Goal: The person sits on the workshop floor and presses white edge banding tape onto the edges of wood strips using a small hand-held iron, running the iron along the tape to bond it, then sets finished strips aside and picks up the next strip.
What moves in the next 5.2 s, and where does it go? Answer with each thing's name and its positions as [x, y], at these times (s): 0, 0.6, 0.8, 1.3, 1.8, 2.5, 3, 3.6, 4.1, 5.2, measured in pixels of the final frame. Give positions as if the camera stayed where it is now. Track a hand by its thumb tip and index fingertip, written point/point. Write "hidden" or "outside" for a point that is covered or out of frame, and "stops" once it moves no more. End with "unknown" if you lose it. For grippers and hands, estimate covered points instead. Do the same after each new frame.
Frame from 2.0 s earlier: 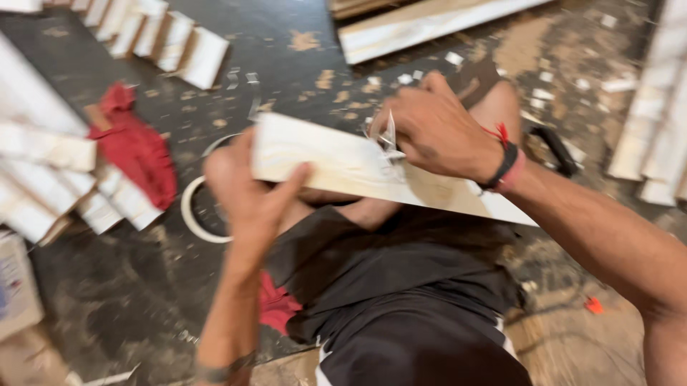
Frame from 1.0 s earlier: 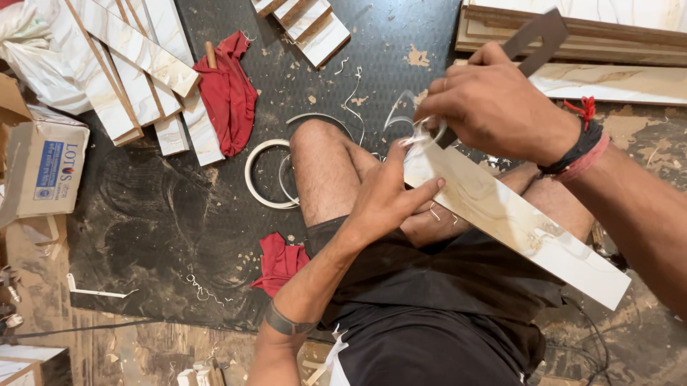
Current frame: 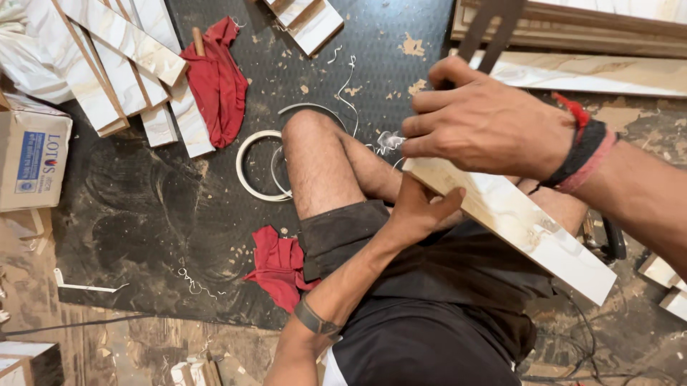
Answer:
marble-patterned wood strip: [510, 220] [516, 224] [515, 210] [507, 209] outside outside stops
marble-patterned wood strip: [585, 73] [585, 73] [585, 73] [585, 73] [585, 73] [585, 73] [631, 60] [581, 112] [525, 192] [446, 192]
slotted dark metal plane blade: [483, 48] [543, 52] [545, 125] [566, 272] [679, 310] outside [527, 235] [634, 208] outside [554, 288]
left hand: [463, 192]/[455, 164] [467, 199]/[462, 165] [452, 181]/[448, 153] [403, 121]/[420, 112] [433, 183]/[436, 162] [362, 97]/[366, 89] [463, 92]/[485, 38] [451, 157]/[454, 142] [388, 177]/[396, 150] [537, 235]/[578, 205]
right hand: [423, 156]/[404, 151] [446, 115]/[414, 130] [523, 142]/[530, 105] [532, 282]/[578, 250] [648, 286]/[675, 303] outside [509, 224]/[533, 215] [613, 197]/[631, 185] outside [612, 288]/[577, 264]

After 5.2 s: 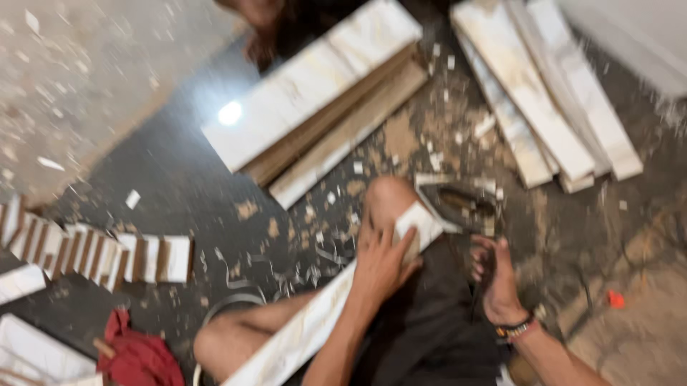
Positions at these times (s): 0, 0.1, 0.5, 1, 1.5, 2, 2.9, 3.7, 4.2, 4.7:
marble-patterned wood strip: [322, 311] [322, 320] [331, 318] [335, 317] [335, 316] [337, 316] [337, 317] [334, 315] [330, 312] [326, 307]
slotted dark metal plane blade: [480, 273] [477, 286] [478, 282] [475, 276] [475, 242] [456, 222] [461, 199] [461, 252] [476, 277] [453, 236]
left hand: [419, 261]/[413, 225] [426, 256]/[417, 218] [438, 250]/[422, 212] [439, 247]/[414, 204] [434, 242]/[410, 202] [437, 242]/[415, 201] [441, 245]/[414, 207] [412, 271]/[383, 234] stops
right hand: [503, 240]/[475, 240] [488, 251]/[467, 252] [470, 242]/[465, 242] [458, 231]/[463, 230] [448, 221]/[451, 217] [442, 203]/[442, 197] [449, 189]/[442, 185] [446, 243]/[441, 206] [455, 264]/[447, 221] [450, 218]/[440, 199]

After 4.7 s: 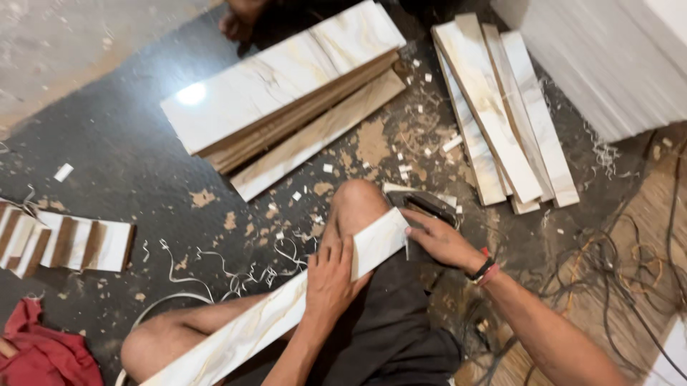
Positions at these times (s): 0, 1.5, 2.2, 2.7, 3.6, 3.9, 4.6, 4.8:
marble-patterned wood strip: [274, 309] [278, 320] [277, 308] [249, 300] [263, 298] [249, 309] [255, 324] [255, 321]
slotted dark metal plane blade: [410, 247] [386, 189] [456, 202] [416, 190] [301, 194] [289, 239] [211, 231] [201, 236]
left hand: [369, 274]/[346, 235] [337, 301]/[301, 262] [149, 377]/[128, 370] [126, 350]/[96, 350] [154, 329]/[120, 323] [154, 335]/[124, 321] [199, 335]/[172, 324] [209, 327]/[181, 318]
right hand: [409, 228]/[401, 209] [351, 233]/[350, 235] [421, 224]/[414, 222] [393, 228]/[384, 230] [277, 238]/[261, 250] [271, 230]/[263, 225] [150, 287]/[154, 284] [137, 289]/[137, 287]

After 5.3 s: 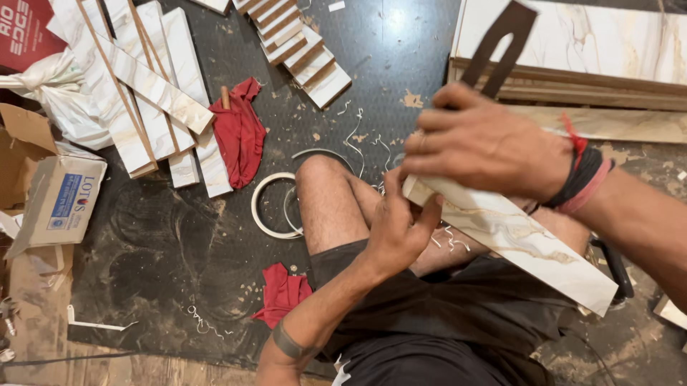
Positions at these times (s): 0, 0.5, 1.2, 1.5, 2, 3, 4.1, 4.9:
marble-patterned wood strip: [510, 236] [518, 247] [502, 216] [509, 222] [658, 193] outside stops
marble-patterned wood strip: [596, 124] [596, 124] [596, 124] [596, 124] [596, 124] [596, 124] [520, 127] [561, 248]
slotted dark metal plane blade: [488, 70] [491, 113] [569, 270] [565, 271] [670, 317] [542, 295] [545, 284] [619, 328]
left hand: [437, 200]/[415, 176] [438, 200]/[419, 166] [400, 171]/[403, 154] [376, 166]/[387, 152] [408, 207]/[402, 201] [466, 147]/[472, 109] [399, 156]/[405, 127] [348, 266]/[367, 216]
right hand: [429, 170]/[402, 165] [412, 186]/[393, 179] [536, 280]/[571, 242] [531, 278]/[570, 243] [623, 292]/[682, 296] [519, 282]/[541, 276] [526, 272]/[543, 269] [614, 309]/[612, 312]

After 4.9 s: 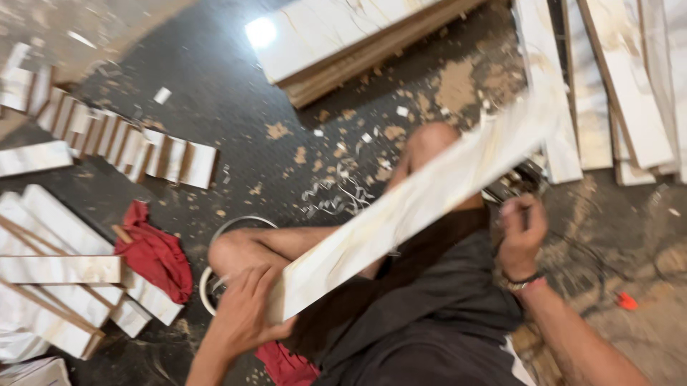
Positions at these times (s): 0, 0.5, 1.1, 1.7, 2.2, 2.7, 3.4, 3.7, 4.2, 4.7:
marble-patterned wood strip: [408, 209] [379, 256] [372, 263] stops
slotted dark metal plane blade: [523, 218] [538, 272] [543, 283] [532, 272] [546, 256] [529, 213] [523, 202] [527, 192] [591, 163] [540, 199]
left hand: [288, 318]/[276, 268] [324, 295]/[309, 256] [462, 252]/[449, 204] [463, 252]/[451, 204] [458, 245]/[448, 200] [460, 246]/[450, 200] [459, 245]/[450, 197] [461, 247]/[452, 199] stops
right hand: [510, 206]/[512, 208] [594, 232]/[540, 234] [544, 250]/[541, 239] [532, 229]/[529, 230] [526, 218]/[531, 232] [519, 193]/[523, 200] [521, 185]/[518, 181] [519, 177]/[512, 171] [518, 187]/[512, 180] [527, 187]/[525, 182]

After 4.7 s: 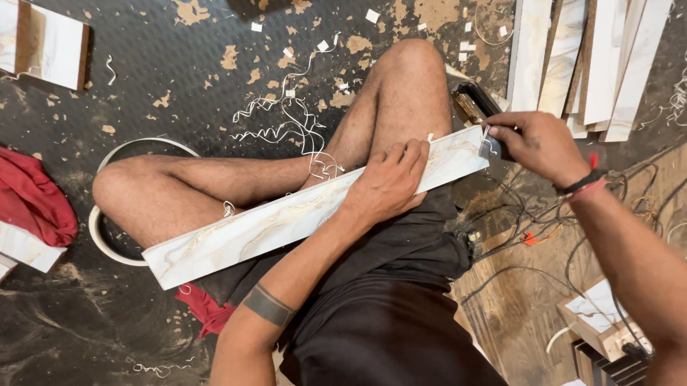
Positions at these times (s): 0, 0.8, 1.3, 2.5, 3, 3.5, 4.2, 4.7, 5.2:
marble-patterned wood strip: [317, 208] [318, 208] [326, 201] [365, 190] [369, 180] [389, 181] [374, 166] [385, 96] [603, 5]
slotted dark metal plane blade: [499, 145] [542, 119] [543, 95] [298, 40] [286, 0] [252, 16] [451, 149] [501, 190] [593, 79]
left hand: [422, 194]/[423, 141] [404, 201]/[387, 147] [157, 257]/[145, 250] [282, 174]/[232, 128] [302, 159]/[259, 111] [322, 154]/[276, 114] [281, 143]/[259, 112] [235, 99]/[234, 62] [249, 190]/[244, 160]
right hand: [490, 132]/[488, 125] [481, 124]/[473, 115] [479, 130]/[473, 125] [226, 119]/[220, 122] [257, 106]/[235, 109] [265, 154]/[236, 155] [429, 176]/[442, 117] [472, 201]/[503, 161] [556, 67]/[582, 80]

